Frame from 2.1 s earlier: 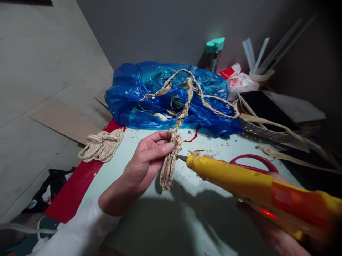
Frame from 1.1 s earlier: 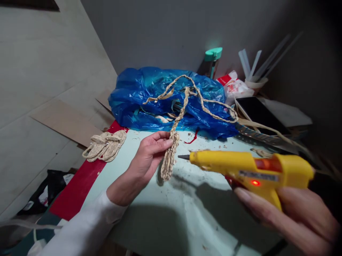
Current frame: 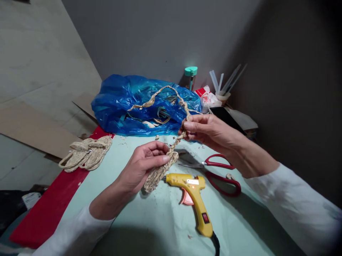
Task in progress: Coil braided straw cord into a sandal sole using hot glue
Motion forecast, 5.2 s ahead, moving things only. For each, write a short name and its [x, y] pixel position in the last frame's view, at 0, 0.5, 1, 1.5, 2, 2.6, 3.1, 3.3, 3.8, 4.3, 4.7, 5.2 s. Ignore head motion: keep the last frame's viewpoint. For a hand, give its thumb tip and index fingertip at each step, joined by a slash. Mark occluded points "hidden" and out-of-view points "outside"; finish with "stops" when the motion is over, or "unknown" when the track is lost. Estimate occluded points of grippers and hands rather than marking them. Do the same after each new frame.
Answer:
coiled straw sole with trailing braided cord: [161, 171] [161, 168] [161, 166] [160, 166] [160, 168] [160, 169] [160, 170] [159, 171] [160, 170] [159, 171] [161, 170] [182, 149]
left hand: [173, 158]/[170, 151] [173, 155]/[169, 149] [170, 154]/[168, 150] [169, 153]/[165, 148] [167, 153]/[164, 150] [166, 153]/[162, 150] [165, 153]/[159, 152] [164, 153]/[159, 152] [164, 153]/[158, 153] [163, 154]/[158, 153] [162, 150]/[157, 149] [179, 130]/[174, 134]
right hand: [181, 126]/[183, 133] [198, 149]/[197, 148] [195, 158]/[196, 159] [188, 168]/[187, 169] [178, 172]/[175, 170] [174, 175]/[169, 169] [173, 178]/[168, 172] [172, 180]/[166, 173] [172, 179]/[165, 172] [171, 180]/[160, 172] [173, 180]/[163, 165] [189, 164]/[187, 146]

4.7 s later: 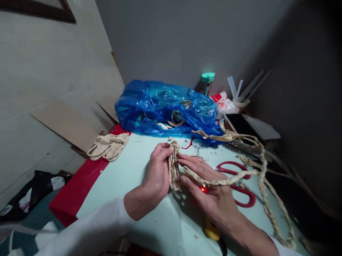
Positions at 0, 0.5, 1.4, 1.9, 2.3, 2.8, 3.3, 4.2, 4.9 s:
coiled straw sole with trailing braided cord: [174, 166] [196, 149] [265, 106] [241, 108] [240, 124] [244, 127] [260, 116] [264, 112] [257, 113]
left hand: [176, 148]/[172, 148] [194, 131]/[189, 135] [187, 75]/[188, 80] [181, 70]/[189, 74] [241, 149]/[255, 94] [232, 135]/[245, 107] [231, 126]/[256, 105] [232, 128]/[266, 107] [228, 129]/[246, 114]
right hand: [185, 176]/[177, 161] [202, 164]/[201, 147] [308, 110]/[273, 91] [278, 108]/[246, 91] [277, 121]/[240, 106] [288, 118]/[253, 103] [268, 137]/[269, 74] [266, 127]/[264, 79] [254, 110]/[243, 103]

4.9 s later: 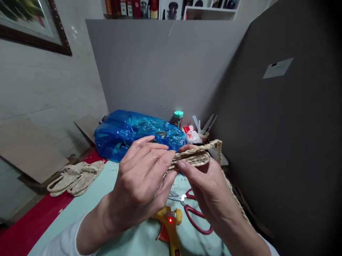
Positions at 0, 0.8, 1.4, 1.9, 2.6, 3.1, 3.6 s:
coiled straw sole with trailing braided cord: [184, 159] [184, 161] [195, 177] [192, 166] [158, 173] [133, 189] [131, 193]
left hand: [172, 167]/[178, 159] [174, 169]/[181, 163] [182, 173]/[192, 166] [184, 165]/[179, 145] [160, 169]/[155, 147] [133, 186]/[134, 163] [129, 190]/[131, 178]
right hand: [179, 159]/[180, 150] [178, 162]/[182, 156] [207, 179]/[195, 167] [204, 173]/[199, 165] [207, 179]/[193, 174] [185, 172]/[183, 178] [170, 181]/[171, 200]

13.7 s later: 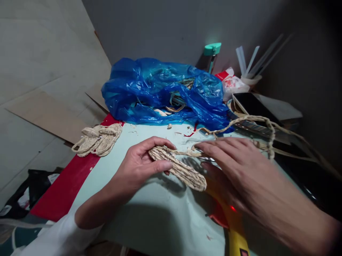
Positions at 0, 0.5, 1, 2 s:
coiled straw sole with trailing braided cord: [178, 168] [182, 170] [180, 169] [188, 175]
left hand: [176, 162]/[174, 149] [180, 163]/[176, 154] [181, 162]/[175, 154] [182, 174]/[188, 164]
right hand: [214, 163]/[199, 154] [213, 179]/[196, 171] [198, 182]/[200, 180] [194, 186]/[194, 177]

